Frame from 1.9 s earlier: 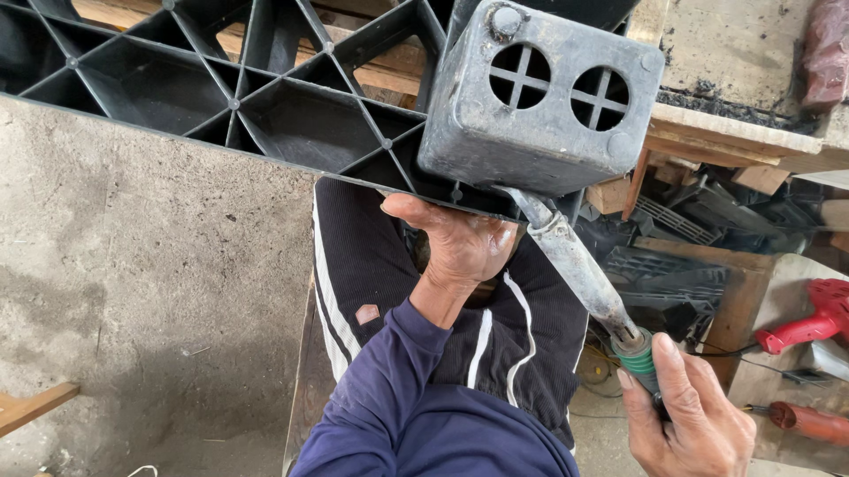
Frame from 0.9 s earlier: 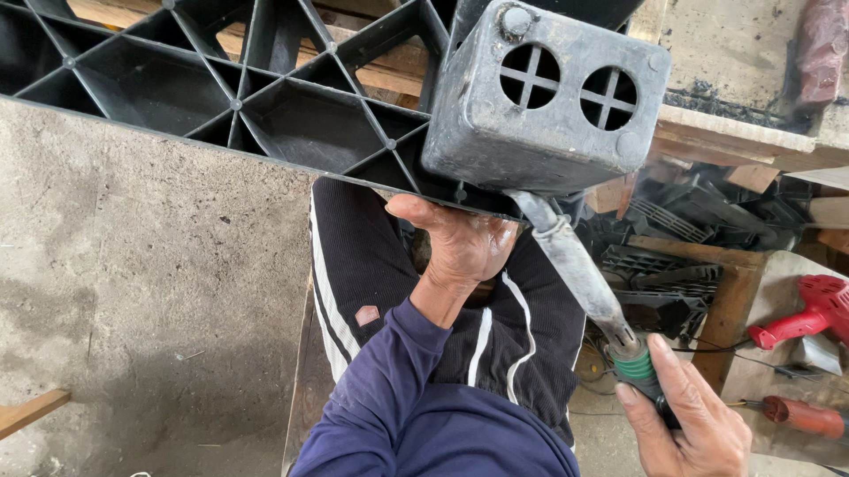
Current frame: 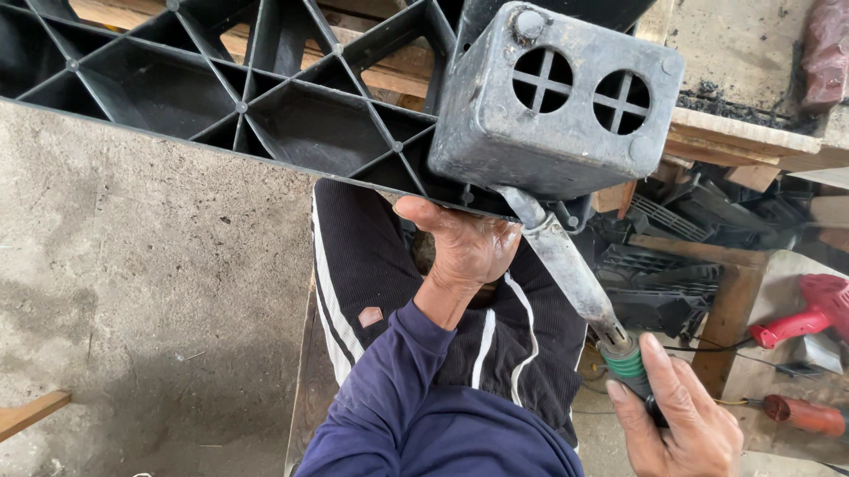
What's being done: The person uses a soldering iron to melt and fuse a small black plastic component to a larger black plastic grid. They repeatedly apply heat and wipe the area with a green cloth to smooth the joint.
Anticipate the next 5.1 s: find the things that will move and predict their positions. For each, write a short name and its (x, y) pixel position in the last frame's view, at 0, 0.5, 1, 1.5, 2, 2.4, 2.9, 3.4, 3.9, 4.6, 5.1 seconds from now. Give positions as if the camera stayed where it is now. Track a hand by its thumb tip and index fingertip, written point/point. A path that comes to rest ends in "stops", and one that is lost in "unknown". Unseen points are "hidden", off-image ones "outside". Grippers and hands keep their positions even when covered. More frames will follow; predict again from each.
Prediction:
soldering iron with green handle: (589, 299) (603, 306) (635, 302) (623, 318) (617, 325) (686, 335) (607, 305) (579, 322) (574, 323) (630, 309) (631, 291)
black plastic grid pallet: (348, 83) (346, 81) (338, 83) (345, 85) (346, 74) (340, 71) (378, 88) (411, 169) (489, 198) (374, 152) (371, 138)
left hand: (411, 213)/(490, 185) (410, 210)/(490, 182) (412, 214)/(498, 188) (420, 213)/(501, 187) (426, 217)/(504, 194) (421, 210)/(501, 183) (422, 196)/(505, 194) (424, 206)/(511, 193) (435, 189)/(514, 194) (439, 217)/(511, 188) (440, 203)/(512, 216)
right hand: (613, 382)/(650, 335) (648, 399)/(673, 341) (665, 393)/(703, 348) (675, 421)/(696, 364) (677, 448)/(690, 392) (677, 443)/(705, 385) (599, 397)/(576, 338) (571, 405)/(556, 351) (565, 406)/(553, 356) (641, 384)/(680, 348) (647, 362)/(687, 326)

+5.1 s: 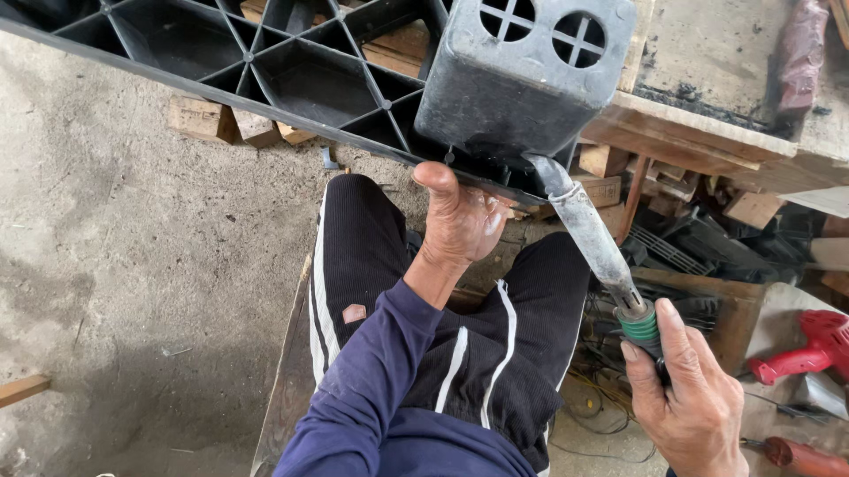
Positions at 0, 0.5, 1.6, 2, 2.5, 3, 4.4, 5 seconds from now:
soldering iron with green handle: (610, 269) (610, 267) (574, 292) (573, 282) (590, 308) (558, 315) (623, 307) (614, 317)
green cloth: hidden hidden (492, 184) (466, 178) (500, 214) (504, 224) (584, 181) (514, 241)
black plastic grid pallet: (345, 60) (367, 48) (411, 76) stops
left hand: (422, 169)/(491, 187) (430, 174)/(491, 191) (406, 181)/(490, 145) (432, 175)/(465, 160) (472, 197)/(524, 204) (494, 221)/(499, 201) (546, 214)/(577, 183) (519, 250)/(505, 228)
right hand: (629, 343)/(665, 300) (635, 341)/(671, 294) (570, 365)/(575, 317) (563, 366)/(566, 319) (593, 389)/(565, 339) (597, 403)/(529, 361) (611, 383)/(611, 335) (601, 378)/(609, 333)

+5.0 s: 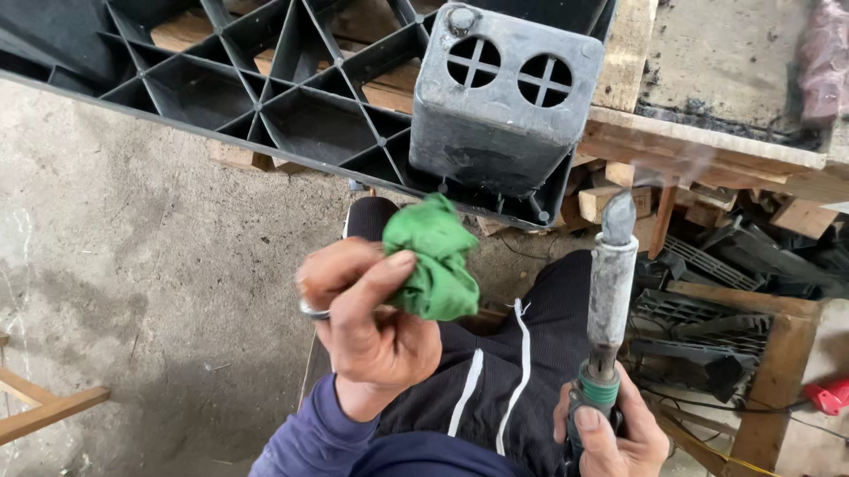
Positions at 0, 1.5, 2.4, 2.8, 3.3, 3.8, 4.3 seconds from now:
soldering iron with green handle: (606, 334) (527, 306) (553, 293) (492, 287) (462, 289) (464, 306) (460, 325)
green cloth: (432, 258) (495, 160) (379, 164) (297, 112) outside outside outside
black plastic grid pallet: (325, 86) (325, 86) (321, 28) (282, 16) outside stops
left hand: (443, 267)/(416, 247) (490, 162)/(456, 122) (395, 158)/(366, 148) (296, 105)/(284, 104) outside outside outside
right hand: (587, 400)/(604, 352) (575, 394)/(525, 359) (592, 362)/(532, 332) (538, 350)/(489, 326) (509, 357)/(472, 339) (515, 373)/(474, 354) (505, 389)/(474, 372)

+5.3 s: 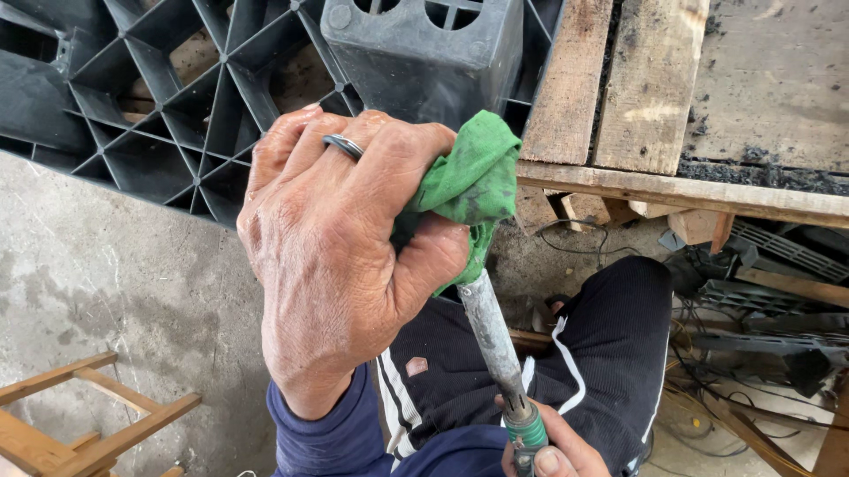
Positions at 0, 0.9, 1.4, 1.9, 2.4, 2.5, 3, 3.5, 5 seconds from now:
soldering iron with green handle: (501, 360) (499, 378) (501, 375) (509, 368) (502, 380) (500, 387) (494, 385) (498, 373) (512, 393)
left hand: (466, 209)/(444, 151) (457, 210)/(442, 147) (450, 205)/(439, 157) (430, 220)/(433, 176) (424, 235)/(430, 177) (420, 232)/(429, 172) (417, 230)/(428, 173) (423, 228)/(432, 155) (435, 219)/(440, 173)
right hand: (545, 437)/(513, 401) (543, 457)/(513, 428) (551, 460)/(517, 426) (561, 464)/(516, 418) (559, 475)/(508, 437) outside/(507, 442) outside/(499, 443) (563, 472)/(505, 437) outside/(539, 446)

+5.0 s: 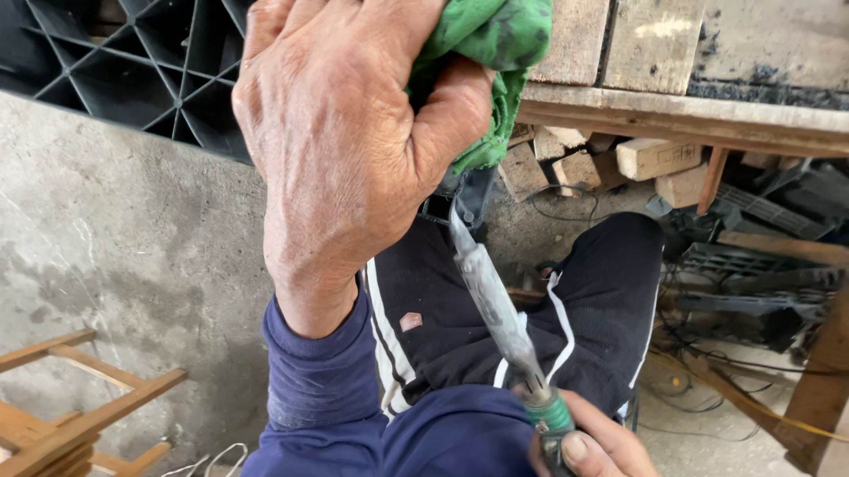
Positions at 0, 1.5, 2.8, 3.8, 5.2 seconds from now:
soldering iron with green handle: (512, 342) (614, 235) (573, 273) (582, 291) (579, 280)
green cloth: (494, 50) (541, 18) (539, 35) (527, 49) (530, 51)
left hand: (454, 87)/(464, 19) (486, 81)/outside (491, 98)/(471, 32) (495, 98)/(476, 21) (498, 89)/(474, 27)
right hand: (573, 437)/(538, 394) (668, 288)/(679, 226) (593, 335)/(629, 288) (586, 363)/(625, 328) (610, 366)/(649, 301)

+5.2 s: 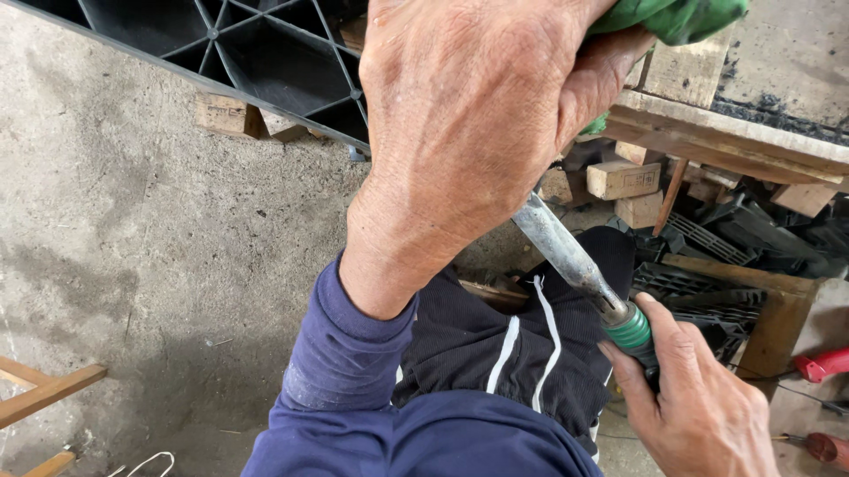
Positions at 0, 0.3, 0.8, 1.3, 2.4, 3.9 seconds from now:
soldering iron with green handle: (584, 274) (584, 265) (617, 240) (626, 212) (600, 242) (646, 289)
green cloth: (670, 20) (665, 13) (641, 8) (623, 12) (608, 28) (432, 193)
left hand: (622, 55)/outside (616, 50)/outside (618, 38)/outside (596, 68)/outside (594, 65)/outside (451, 204)/(425, 189)
right hand: (609, 355)/(649, 295) (605, 335)/(637, 288) (653, 295)/(671, 246) (662, 255)/(680, 204) (642, 302)/(665, 246) (639, 356)/(645, 318)

